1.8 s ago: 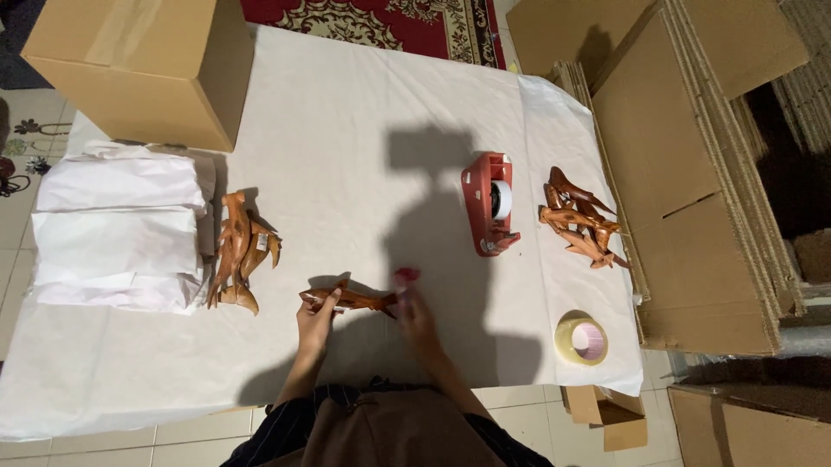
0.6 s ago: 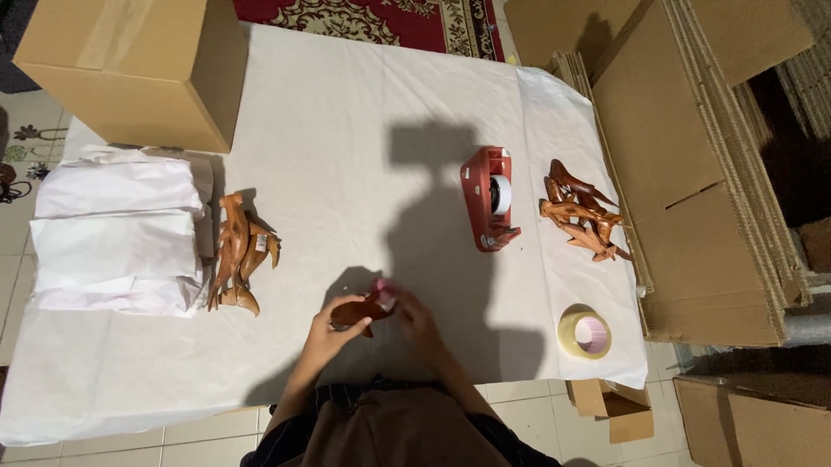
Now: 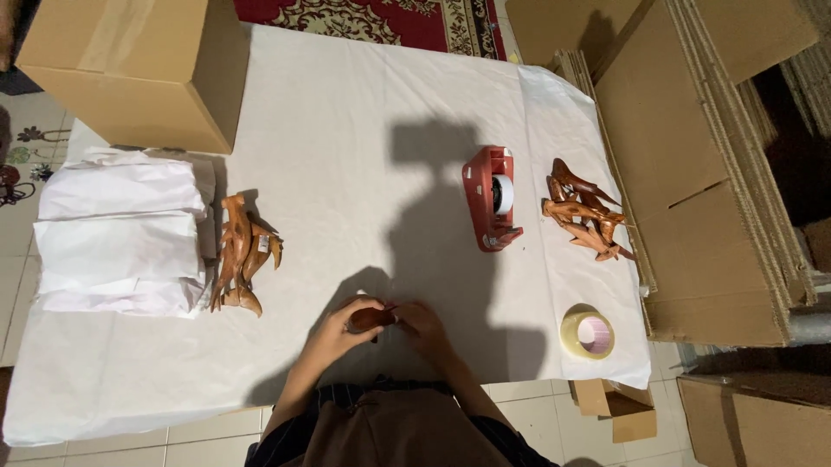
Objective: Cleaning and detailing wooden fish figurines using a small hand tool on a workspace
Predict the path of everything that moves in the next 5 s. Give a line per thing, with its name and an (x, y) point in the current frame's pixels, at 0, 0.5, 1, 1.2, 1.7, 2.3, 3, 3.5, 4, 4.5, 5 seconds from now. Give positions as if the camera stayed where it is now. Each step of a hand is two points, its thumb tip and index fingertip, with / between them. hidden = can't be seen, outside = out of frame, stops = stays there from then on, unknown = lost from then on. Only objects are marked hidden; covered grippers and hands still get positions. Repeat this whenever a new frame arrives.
glossy brown wooden shark figurine: (370, 318) (353, 306) (351, 295) (350, 295) (347, 291) (338, 276) (326, 175) (332, 172) (342, 203) (363, 268) (363, 285)
small multicolored cloth: (393, 314) (423, 311) (413, 292) (414, 296) (405, 305) (413, 299) (411, 227) (379, 190) (388, 213) (382, 310) (397, 305)
left hand: (382, 330)/(383, 307) (355, 307)/(349, 289) (337, 294)/(331, 282) (337, 292)/(332, 278) (333, 287)/(328, 279) (309, 280)/(311, 274) (313, 226)/(293, 206) (332, 182)/(322, 162) (346, 219)/(343, 196) (370, 249)/(353, 242) (365, 300)/(353, 272)
right hand: (396, 320)/(390, 313) (419, 304)/(418, 303) (430, 269)/(418, 288) (408, 280)/(418, 290) (394, 289)/(405, 301) (402, 286)/(417, 301) (411, 219)/(412, 212) (372, 195)/(377, 171) (380, 217)/(386, 195) (369, 312)/(380, 298) (390, 302)/(398, 286)

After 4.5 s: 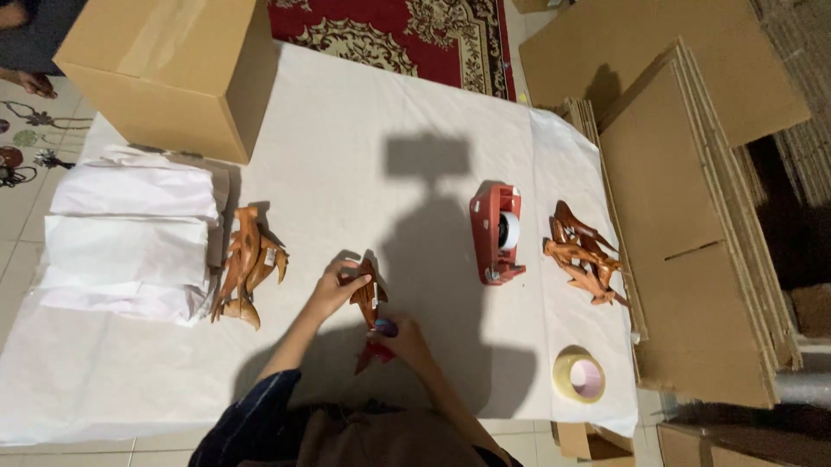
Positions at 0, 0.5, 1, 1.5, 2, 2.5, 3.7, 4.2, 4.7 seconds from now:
glossy brown wooden shark figurine: (367, 296) (366, 312) (368, 307) (367, 311) (365, 312) (324, 248) (386, 343) (290, 263) (281, 241)
small multicolored cloth: (380, 339) (395, 334) (378, 310) (378, 283) (385, 281) (390, 289) (414, 316) (429, 321) (427, 335)
left hand: (376, 277)/(358, 267) (365, 327)/(357, 299) (376, 325)/(363, 294) (376, 335)/(363, 298) (373, 334)/(362, 295) (316, 280)/(311, 246) (373, 362)/(393, 329) (289, 286)/(284, 252) (284, 280)/(277, 241)
right hand: (367, 339)/(379, 326) (388, 331)/(398, 315) (377, 320)/(376, 304) (375, 291)/(371, 273) (385, 296)/(378, 280) (392, 295)/(390, 286) (421, 312)/(426, 301) (428, 317)/(430, 312) (422, 331)/(431, 323)

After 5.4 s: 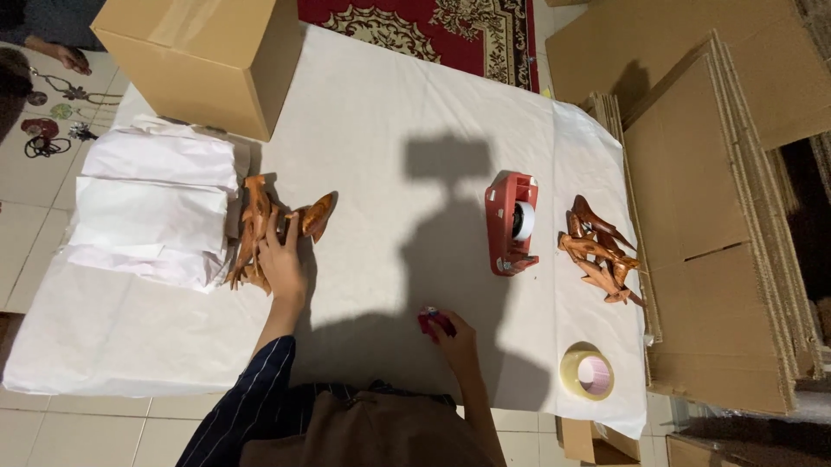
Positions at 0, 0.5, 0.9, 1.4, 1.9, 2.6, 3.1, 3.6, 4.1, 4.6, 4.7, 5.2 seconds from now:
glossy brown wooden shark figurine: (309, 222) (314, 230) (313, 244) (304, 238) (306, 241) stops
small multicolored cloth: (435, 323) (434, 325) (428, 324) (430, 324) (486, 320) (568, 288) (577, 319) (518, 333) (446, 325) (422, 288) (438, 283) (415, 290)
light brown wooden hammerhead shark figurine: (600, 276) (600, 276) (600, 276) (600, 276) (600, 276) (602, 276) (611, 308) (554, 316) (406, 308) (391, 303) (400, 299) (395, 305)
left hand: (296, 253)/(294, 213) (300, 261)/(293, 239) (307, 270)/(298, 265) (295, 262)/(274, 256) (290, 266)/(278, 247) unknown
right hand: (430, 318)/(438, 313) (431, 320)/(436, 314) (424, 322)/(430, 316) (424, 322)/(430, 316) (484, 311)/(485, 302) (581, 270)/(602, 276) (608, 319)/(613, 322) (548, 333)/(541, 336) (446, 311)/(448, 309) (427, 308)/(420, 288) (435, 301)/(431, 282) (422, 306)/(414, 290)

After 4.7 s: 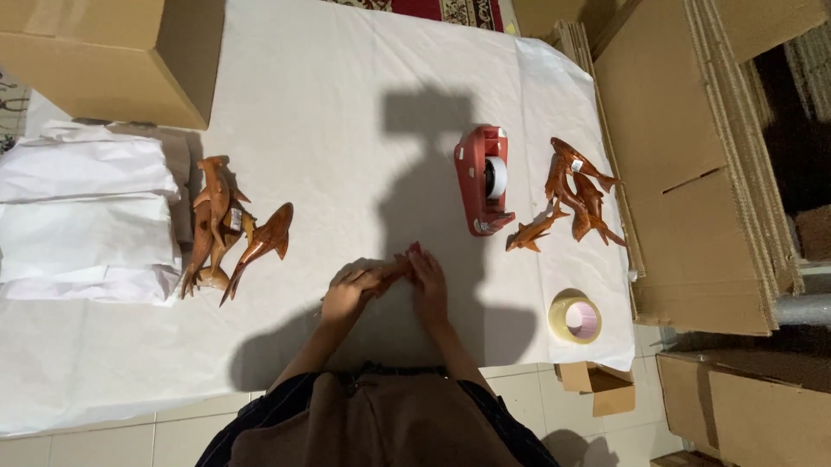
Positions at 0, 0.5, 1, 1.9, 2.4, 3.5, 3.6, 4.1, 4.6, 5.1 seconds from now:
small multicolored cloth: (414, 254) (391, 265) (422, 261) (387, 295) (367, 289) (372, 278) (387, 270) (394, 269) (403, 265) (427, 261)
light brown wooden hammerhead shark figurine: (377, 278) (372, 285) (375, 282) (363, 248) (357, 245) (386, 266) (379, 281) stops
left hand: (379, 283)/(378, 268) (383, 283)/(383, 265) (371, 280)/(373, 281) (358, 262)/(352, 243) (350, 258)/(350, 246) (347, 268)/(370, 287) (358, 270)/(371, 290) (367, 274)/(370, 286) (366, 275)/(372, 287) (354, 272)/(362, 289)
right hand: (414, 272)/(407, 254) (400, 281)/(390, 266) (425, 260)/(427, 246) (386, 280)/(392, 285) (374, 295)/(366, 282) (379, 307)/(364, 280) (396, 291)/(387, 260) (390, 275)/(392, 255) (399, 272)/(398, 256) (420, 266)/(417, 254)

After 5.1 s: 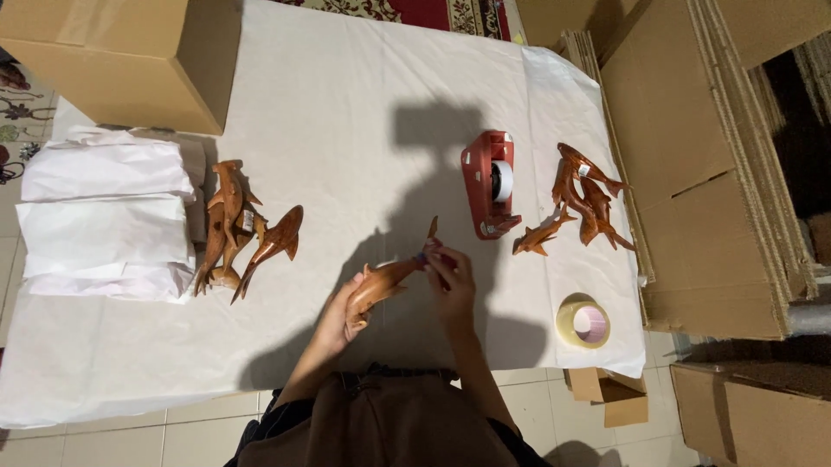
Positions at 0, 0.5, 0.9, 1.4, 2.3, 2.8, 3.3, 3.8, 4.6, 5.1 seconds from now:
small multicolored cloth: (432, 262) (416, 299) (385, 292) (395, 293) (373, 299) (421, 272) (429, 265) (434, 263) (451, 268) (446, 264)
light brown wooden hammerhead shark figurine: (383, 282) (385, 281) (382, 275) (381, 278) (386, 267) (375, 276) (384, 291) (377, 292) (374, 291) (385, 305)
left hand: (361, 274)/(369, 291) (365, 269)/(370, 281) (367, 272)/(373, 269) (368, 273)/(371, 269) (361, 273)/(373, 279) (351, 274)/(367, 283) (365, 293)/(371, 304) (358, 292)/(368, 313) (375, 305)/(371, 293) (380, 321)/(377, 298)
right hand: (426, 268)/(423, 256) (420, 291)/(407, 281) (389, 301)/(376, 295) (394, 298)/(382, 296) (381, 302)/(371, 288) (428, 270)/(426, 258) (438, 270)/(420, 252) (440, 266)/(434, 246) (454, 278)/(450, 264) (443, 266)/(449, 244)

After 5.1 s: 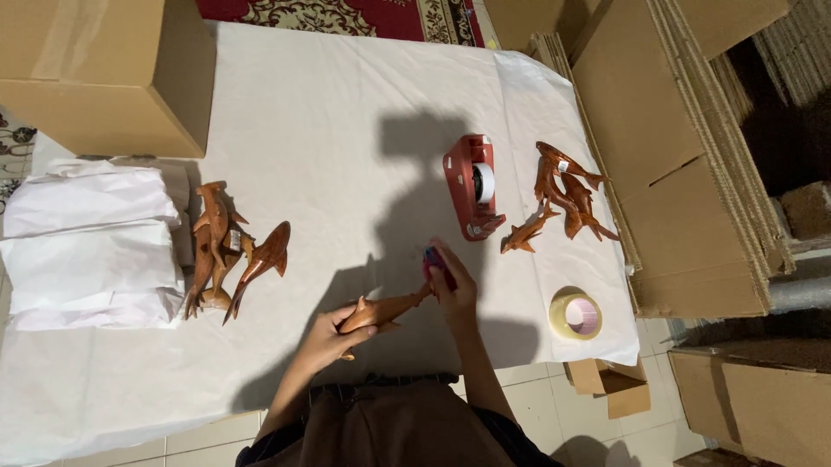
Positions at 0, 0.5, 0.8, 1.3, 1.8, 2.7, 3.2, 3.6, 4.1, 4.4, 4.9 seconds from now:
small multicolored cloth: (436, 266) (443, 286) (398, 314) (397, 307) (434, 290) (353, 333) (374, 324) (387, 316) (381, 317) (398, 298) (372, 314)
light brown wooden hammerhead shark figurine: (379, 311) (373, 292) (333, 294) (329, 284) (323, 277) (336, 257) (344, 263) (312, 259) (344, 264) (331, 271) (335, 283)
left hand: (375, 327)/(371, 306) (340, 300)/(347, 283) (338, 291)/(340, 288) (341, 278)/(331, 277) (316, 279)/(314, 274) (325, 265)/(342, 276) (349, 281)/(324, 254) (306, 269)/(298, 253) (342, 275)/(328, 259) (351, 280)/(330, 261) (361, 286)/(337, 271)
right hand: (433, 269)/(437, 246) (443, 274)/(449, 267) (400, 310)/(400, 300) (388, 301)/(396, 282) (431, 283)/(433, 274) (362, 344)/(344, 335) (365, 321)/(364, 317) (383, 301)/(380, 310) (375, 306)/(378, 321) (402, 289)/(394, 282) (368, 318)/(368, 299)

